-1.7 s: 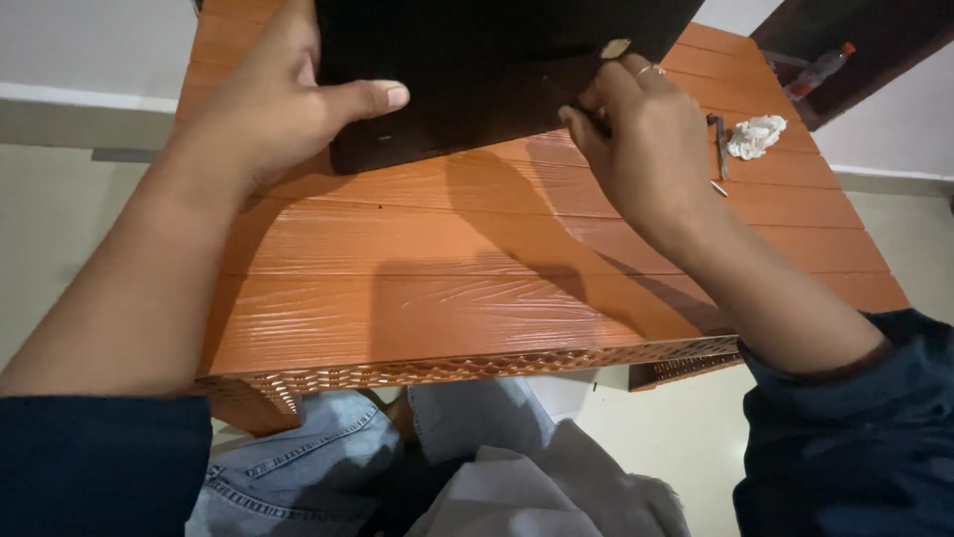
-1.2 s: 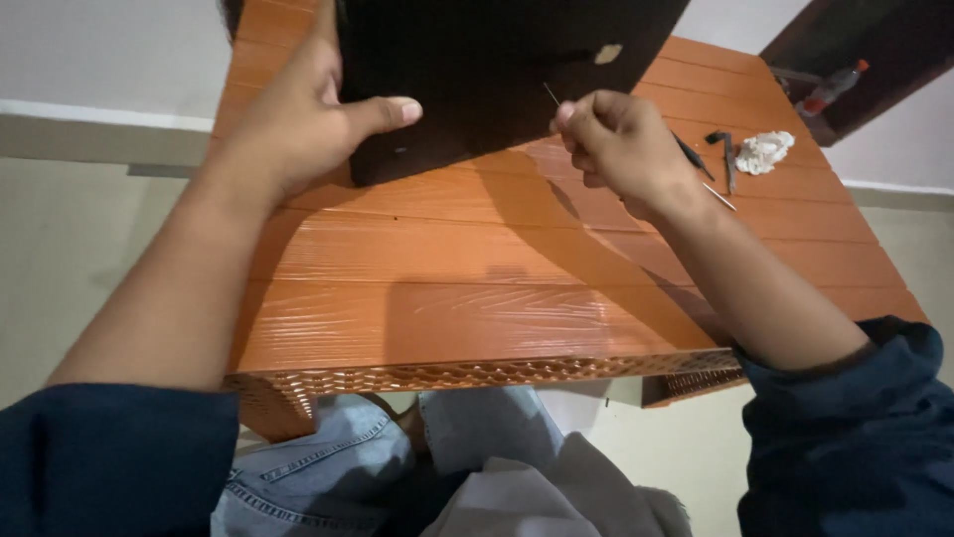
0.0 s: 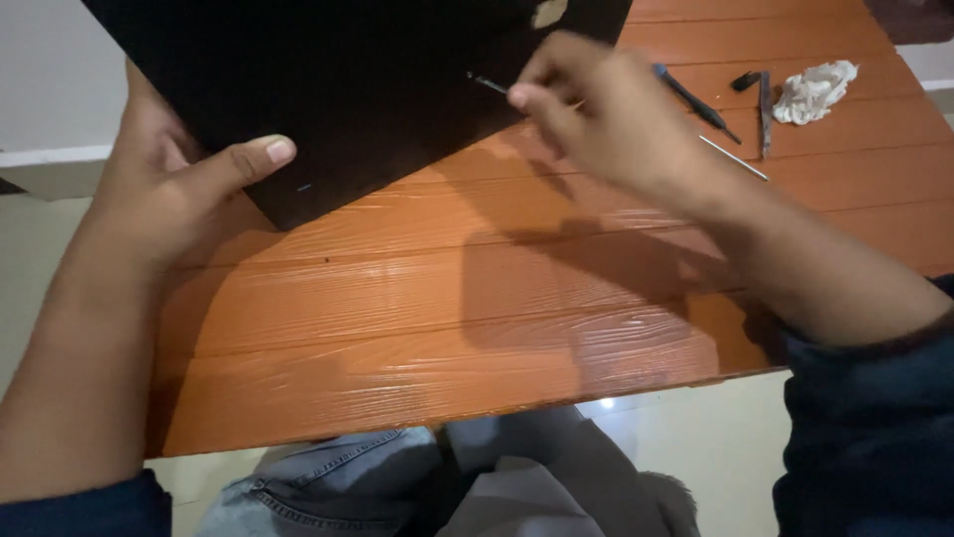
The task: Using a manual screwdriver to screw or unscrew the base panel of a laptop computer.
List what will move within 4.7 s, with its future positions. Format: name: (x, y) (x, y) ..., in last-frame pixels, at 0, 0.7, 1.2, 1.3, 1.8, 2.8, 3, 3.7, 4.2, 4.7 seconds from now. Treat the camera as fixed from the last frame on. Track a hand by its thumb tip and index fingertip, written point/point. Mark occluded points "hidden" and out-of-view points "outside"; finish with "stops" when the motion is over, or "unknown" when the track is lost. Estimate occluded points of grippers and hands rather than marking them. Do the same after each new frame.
black ASUS laptop: (358, 82) (387, 96) (401, 106) (409, 103) (400, 89) (365, 99) (394, 92) (385, 96) stops
black precision screwdriver with yellow cap: (510, 94) (646, 22) (641, 21) (640, 20) hidden hidden hidden (663, 156) (498, 193) (487, 178)
left hand: (288, 149)/(210, 26) (287, 143)/(221, 16) (262, 166)/(144, 123) (256, 171)/(129, 131) (291, 197)/(94, 134) (169, 179)/(171, 186) unknown
right hand: (524, 87)/(534, 100) (593, 25)/(629, 24) unknown

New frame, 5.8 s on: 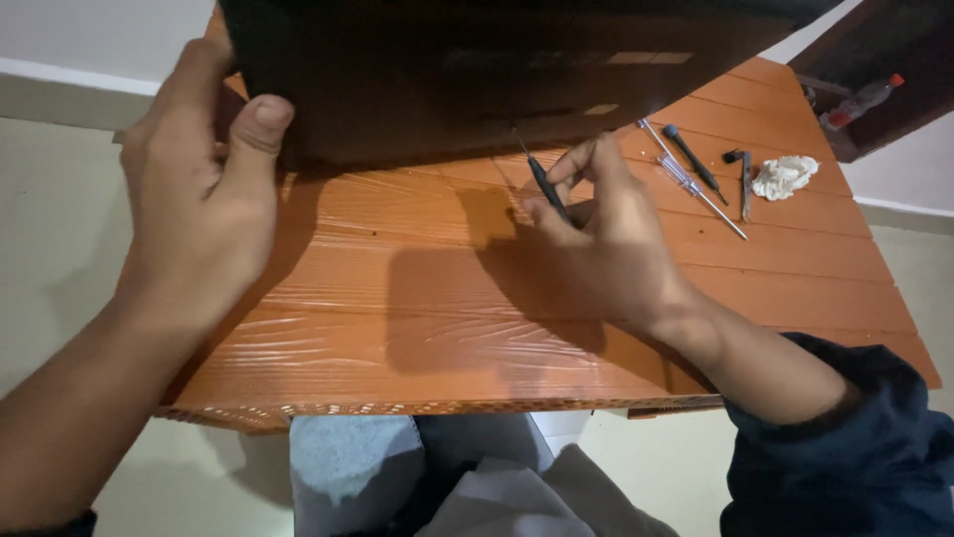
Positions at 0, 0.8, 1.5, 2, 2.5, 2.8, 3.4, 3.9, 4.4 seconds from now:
black ASUS laptop: (484, 67) (499, 56) (460, 100) (459, 97) (459, 96) (461, 97) (473, 91) (511, 79) (511, 83)
black precision screwdriver with yellow cap: (547, 188) (546, 194) (538, 183) (540, 194) (538, 201) (542, 214) (547, 207) (693, 203) (722, 131)
left hand: (274, 89)/(267, 62) (271, 95)/(263, 68) (266, 89)/(262, 57) (273, 88)/(264, 70) (272, 89)/(264, 69) (276, 95)/(270, 69) (278, 101)/(235, 20) (281, 112)/(269, 70) (272, 105)/(245, 21)
right hand: (538, 197)/(563, 183) (526, 190)/(530, 193) (518, 183)/(550, 174) (541, 162)/(548, 165) (529, 156)/(534, 166) (524, 185)/(537, 171) (536, 158)/(539, 146) (680, 166)/(691, 148) (677, 116)/(690, 136)

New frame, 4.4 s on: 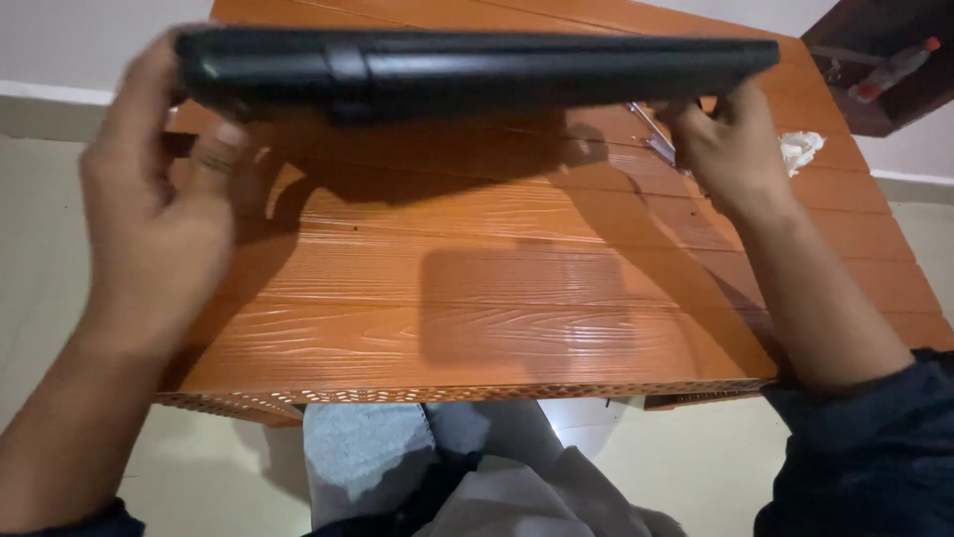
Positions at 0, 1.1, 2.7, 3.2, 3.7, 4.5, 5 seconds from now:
black ASUS laptop: (477, 72) (379, 98) (293, 47) (348, 33) (349, 45) (330, 26) (325, 4)
black precision screwdriver with yellow cap: (707, 107) hidden (690, 79) (671, 58) (676, 58) hidden hidden
small black screw: hidden hidden (405, 164) (405, 164) (405, 164) (390, 164) (396, 115)
left hand: (240, 106)/(210, 30) (153, 226)/(54, 73) unknown
right hand: (660, 95)/(675, 114) (583, 122)/(598, 92) (693, 31)/(694, 35) (668, 0)/outside (669, 8)/(665, 8) (412, 175)/(389, 156) (402, 146)/(417, 138)

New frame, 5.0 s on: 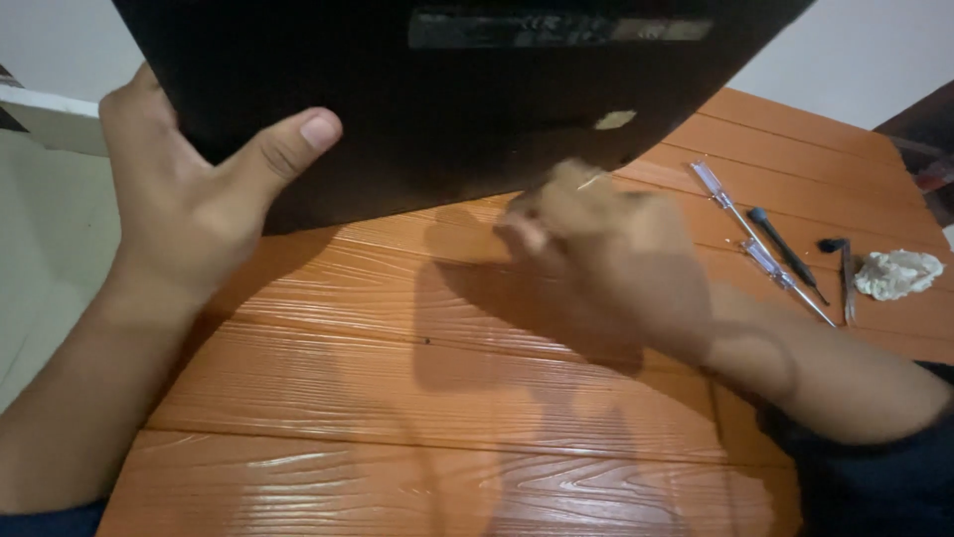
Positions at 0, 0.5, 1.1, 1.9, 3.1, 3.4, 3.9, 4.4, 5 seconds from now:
black precision screwdriver with yellow cap: hidden hidden hidden hidden hidden (575, 200) (561, 202) (558, 191) (557, 194)
small black screw: (494, 212) (517, 156) (516, 150) hidden (516, 151) stops
left hand: (332, 113)/(279, 82) (337, 109)/(294, 73) (336, 113)/(290, 75) (332, 117)/(291, 61) (333, 106)/(295, 66) (331, 111)/(290, 75) (331, 112)/(292, 79) (328, 108)/(292, 74) (328, 112)/(294, 72)
right hand: (496, 245)/(513, 238) (535, 162)/(547, 170) (537, 158)/(546, 169) (517, 156)/(557, 151) (636, 262)/(598, 228) (584, 219)/(596, 198) (589, 222)/(576, 206) (576, 213)/(574, 193) (574, 219)/(573, 196)

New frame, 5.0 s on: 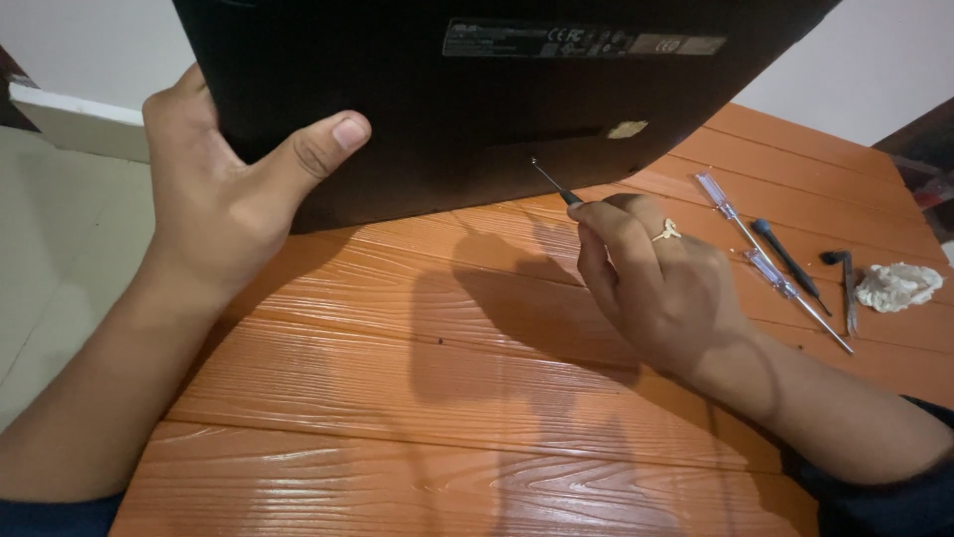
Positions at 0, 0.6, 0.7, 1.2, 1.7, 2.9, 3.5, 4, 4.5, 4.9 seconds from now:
black ASUS laptop: (477, 95) (475, 98) (474, 97) (480, 93) (488, 93) outside outside outside (487, 71) (522, 42)
black precision screwdriver with yellow cap: (574, 201) (575, 204) (572, 204) (575, 196) (564, 192) (568, 183) (574, 195) (583, 216) (566, 198) (572, 207)
left hand: (359, 116)/(328, 77) (357, 114)/(323, 74) (356, 113)/(326, 78) (362, 116)/(329, 86) (362, 117)/(331, 81) (364, 85)/(317, 98) (371, 85)/(326, 97) (369, 97)/(330, 104) (344, 118)/(313, 71) (359, 115)/(330, 78)
right hand: (590, 226)/(590, 203) (587, 236)/(574, 210) (577, 226)/(569, 213) (585, 199)/(595, 196) (570, 203)/(576, 178) (566, 192)/(565, 184) (570, 190)/(564, 178) (567, 208)/(566, 181) (569, 209)/(572, 205) (570, 190)/(595, 186)

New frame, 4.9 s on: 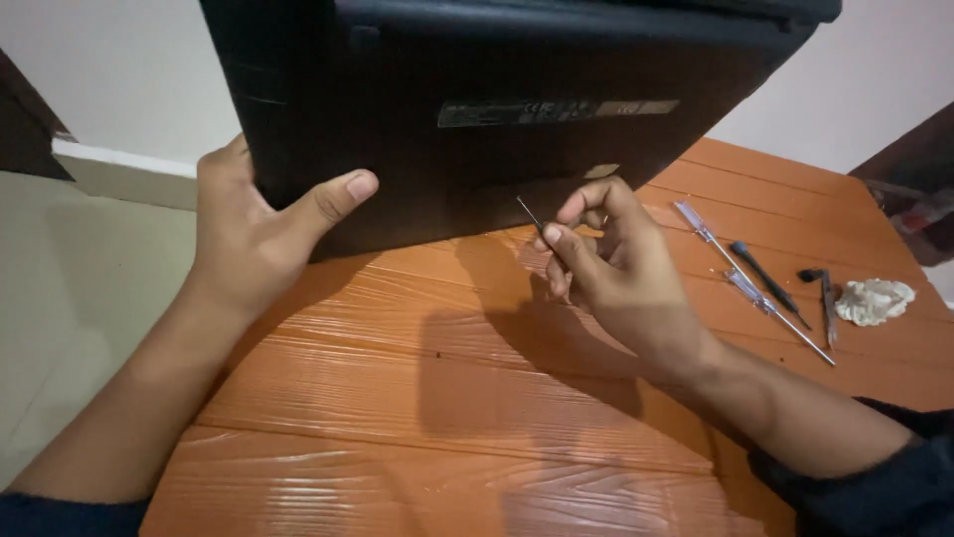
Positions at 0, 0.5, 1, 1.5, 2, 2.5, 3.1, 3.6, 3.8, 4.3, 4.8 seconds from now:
black ASUS laptop: (499, 112) (484, 119) (485, 124) (484, 128) (482, 124) (484, 118) (490, 121) (451, 173) (453, 172) (462, 153) (462, 155)
black precision screwdriver with yellow cap: (552, 242) (547, 235) (548, 262) (557, 271) (547, 267) (545, 274) (544, 276) (588, 334) (590, 333) (551, 237) (549, 235)
right hand: (549, 227)/(570, 223) (530, 241)/(559, 231) (538, 222)/(547, 235) (535, 230)/(544, 239) (533, 254)/(544, 224) (523, 214)/(528, 224) (523, 237)/(527, 234) (567, 340)/(554, 300) (595, 338)/(584, 321) (555, 241)/(573, 235) (563, 234)/(574, 241)

